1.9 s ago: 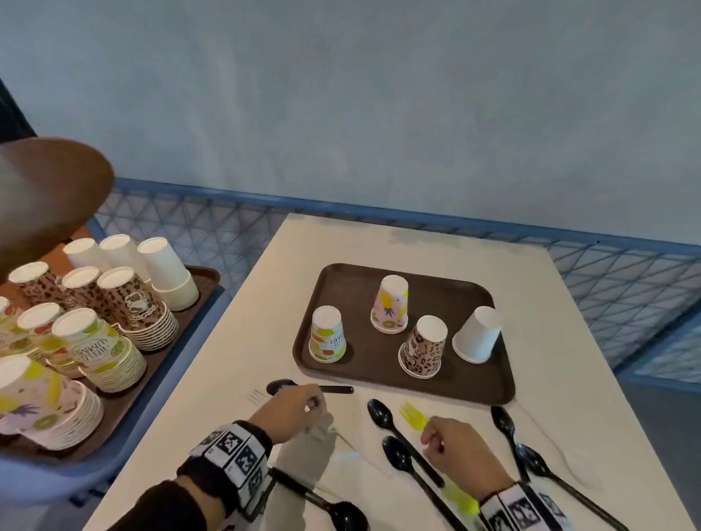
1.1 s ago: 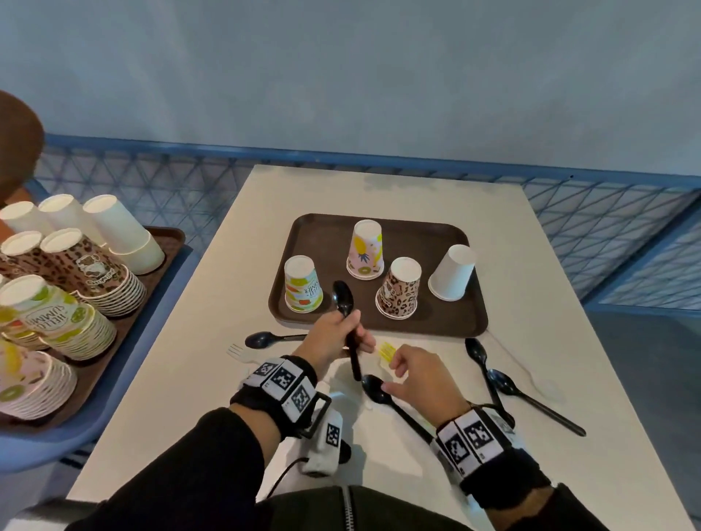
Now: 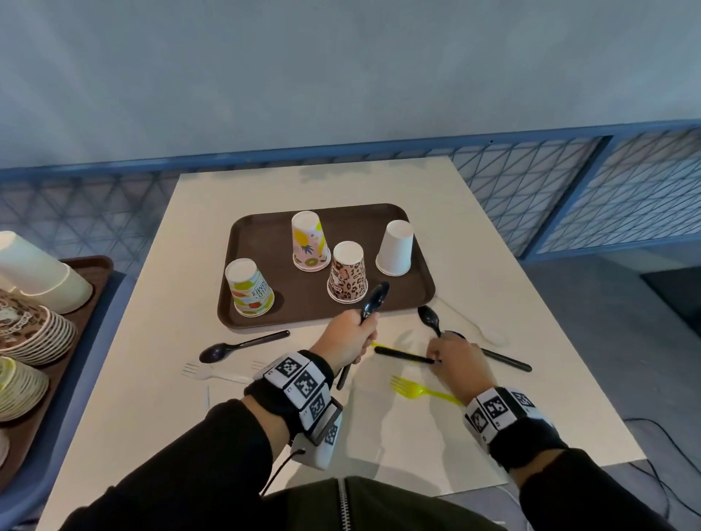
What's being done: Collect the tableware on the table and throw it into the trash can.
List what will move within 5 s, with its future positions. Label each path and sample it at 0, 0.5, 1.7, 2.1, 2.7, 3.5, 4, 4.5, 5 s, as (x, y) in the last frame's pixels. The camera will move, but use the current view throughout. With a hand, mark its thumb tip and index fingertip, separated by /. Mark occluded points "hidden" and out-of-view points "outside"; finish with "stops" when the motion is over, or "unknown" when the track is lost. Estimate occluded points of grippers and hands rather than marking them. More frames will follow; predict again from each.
bunch of black plastic spoons: (367, 312) (386, 316) (321, 326) (291, 333) (196, 338) (281, 342) (331, 322) (333, 328) (303, 336)
bunch of yellow and clear plastic cutlery: (423, 392) (423, 392) (423, 392) (423, 392) (423, 392) (423, 392) (440, 356) (465, 325) (444, 331)
left hand: (376, 313)/(373, 335) (390, 319)/(389, 336) (337, 315)/(333, 329) (314, 317)/(316, 334) (212, 334)/(207, 344) (287, 355)/(285, 328) (342, 335)/(338, 334) (349, 338)/(343, 341) (322, 338)/(316, 349)
right hand: (433, 360)/(428, 355) (461, 329)/(460, 314) (425, 325)/(427, 330) (310, 343)/(308, 332) (276, 436)/(274, 421) (389, 375)/(383, 360) (446, 371)/(439, 364) (472, 325)/(446, 325) (449, 338)/(443, 333)

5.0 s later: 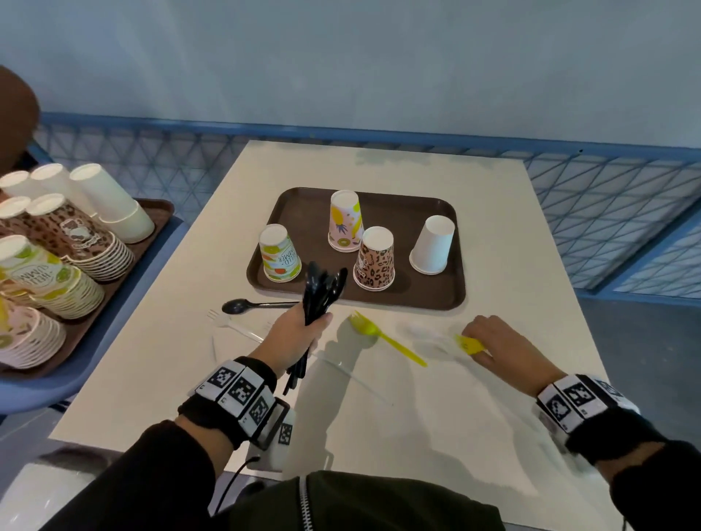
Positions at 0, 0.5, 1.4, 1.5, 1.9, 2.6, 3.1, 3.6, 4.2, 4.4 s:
bunch of black plastic spoons: (313, 309) (267, 315) (224, 317) (223, 316) (203, 308) (155, 304) (141, 302) (149, 296) (171, 292) (153, 297)
bunch of yellow and clear plastic cutlery: (470, 345) (368, 330) (355, 354) (352, 358) (384, 346) (293, 331) (231, 323) (249, 322) (260, 350) (251, 306)
left hand: (330, 315)/(320, 323) (285, 317)/(280, 326) (244, 316)/(238, 326) (242, 315)/(237, 325) (221, 308)/(219, 317) (176, 304)/(167, 318) (159, 304)/(151, 315) (167, 300)/(159, 310) (190, 295)/(181, 308) (172, 301)/(164, 314)
right hand: (464, 350)/(459, 343) (373, 342)/(378, 325) (347, 378)/(361, 352) (356, 376)/(364, 356) (390, 357)/(394, 353) (300, 341)/(306, 334) (238, 335)/(246, 320) (249, 320)/(258, 317) (260, 347)/(269, 331) (254, 306)/(260, 302)

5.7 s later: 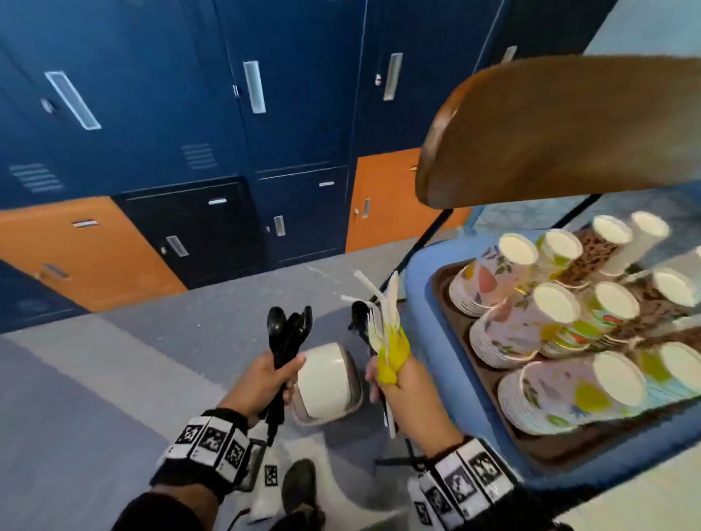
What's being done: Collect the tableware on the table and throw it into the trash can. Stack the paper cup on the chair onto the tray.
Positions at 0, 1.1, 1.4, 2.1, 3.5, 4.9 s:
bunch of black plastic spoons: (284, 350) (316, 404) hidden hidden hidden hidden
bunch of yellow and clear plastic cutlery: (388, 342) (331, 396) hidden hidden hidden hidden
stack of pink fruit-print cups: (524, 325) (524, 325) (524, 325) (524, 325) (528, 325) outside
left hand: (303, 357)/(293, 368) (328, 399)/(326, 408) (324, 395)/(326, 400) (329, 388)/(338, 381) (548, 370)/(529, 309) unknown
right hand: (368, 373)/(364, 367) (326, 410)/(327, 418) (334, 396)/(331, 398) (333, 393)/(323, 380) (525, 410)/(590, 376) unknown

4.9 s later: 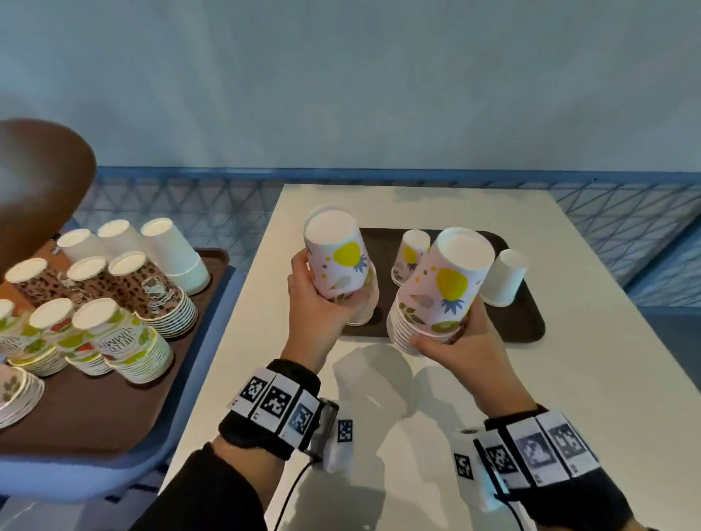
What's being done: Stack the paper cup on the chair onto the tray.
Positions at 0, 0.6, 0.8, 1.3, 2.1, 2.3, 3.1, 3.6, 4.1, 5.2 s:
stack of pink fruit-print cups: (440, 290) (492, 297) (487, 301) (481, 241) hidden hidden (402, 235) stops
stack of pink fruit-print cups: (341, 263) (424, 207) (416, 228) (401, 254) (395, 276) stops
stack of green fruit-print cups: (124, 340) (124, 340) (124, 340) (124, 340) (124, 340) (124, 340) (124, 340) (134, 338) (204, 303) (354, 296)
stack of green fruit-print cups: (68, 334) (68, 334) (68, 334) (68, 334) (68, 334) (68, 334) (68, 334) (70, 332) (98, 328) hidden
left hand: (375, 290)/(328, 250) (441, 228)/(412, 201) (436, 246)/(408, 223) (421, 268)/(366, 238) unknown
right hand: (403, 341)/(434, 285) (455, 319)/(486, 274) (454, 322)/(484, 276) (446, 258)/(473, 229) unknown

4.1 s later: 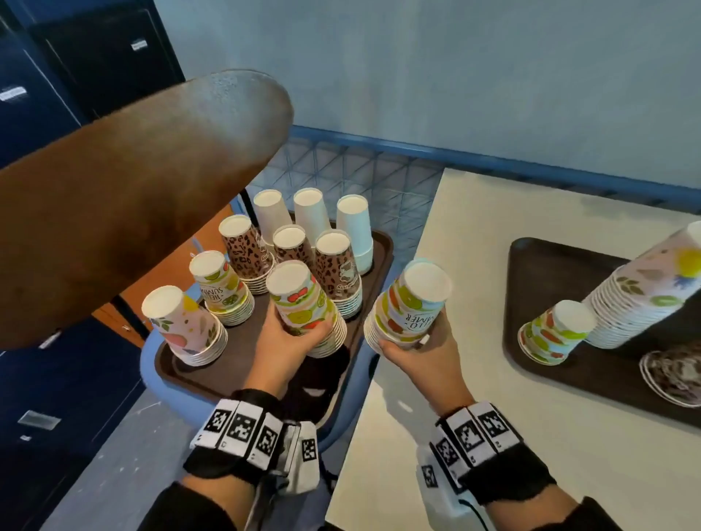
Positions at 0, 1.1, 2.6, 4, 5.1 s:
stack of green fruit-print cups: (407, 307) (544, 334) stops
stack of green fruit-print cups: (306, 308) hidden (594, 293) stops
stack of leopard-print cups: (337, 273) (337, 273) (337, 273) (365, 272) outside
stack of leopard-print cups: (294, 246) (294, 246) (294, 246) (310, 260) outside

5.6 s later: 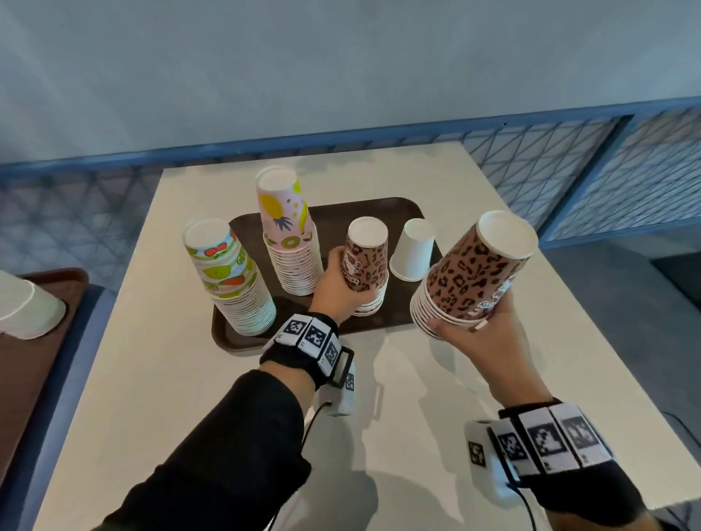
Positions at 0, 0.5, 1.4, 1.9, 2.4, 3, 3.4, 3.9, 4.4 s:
stack of pink fruit-print cups: outside outside outside outside outside outside outside outside (267, 127)
stack of green fruit-print cups: outside outside outside outside outside outside (3, 365) (225, 288) (348, 291)
stack of leopard-print cups: (473, 276) (434, 255) (372, 222) stops
stack of leopard-print cups: (366, 261) (358, 280) (358, 280) (358, 280) (358, 280) (358, 280) (358, 280) (358, 280) hidden

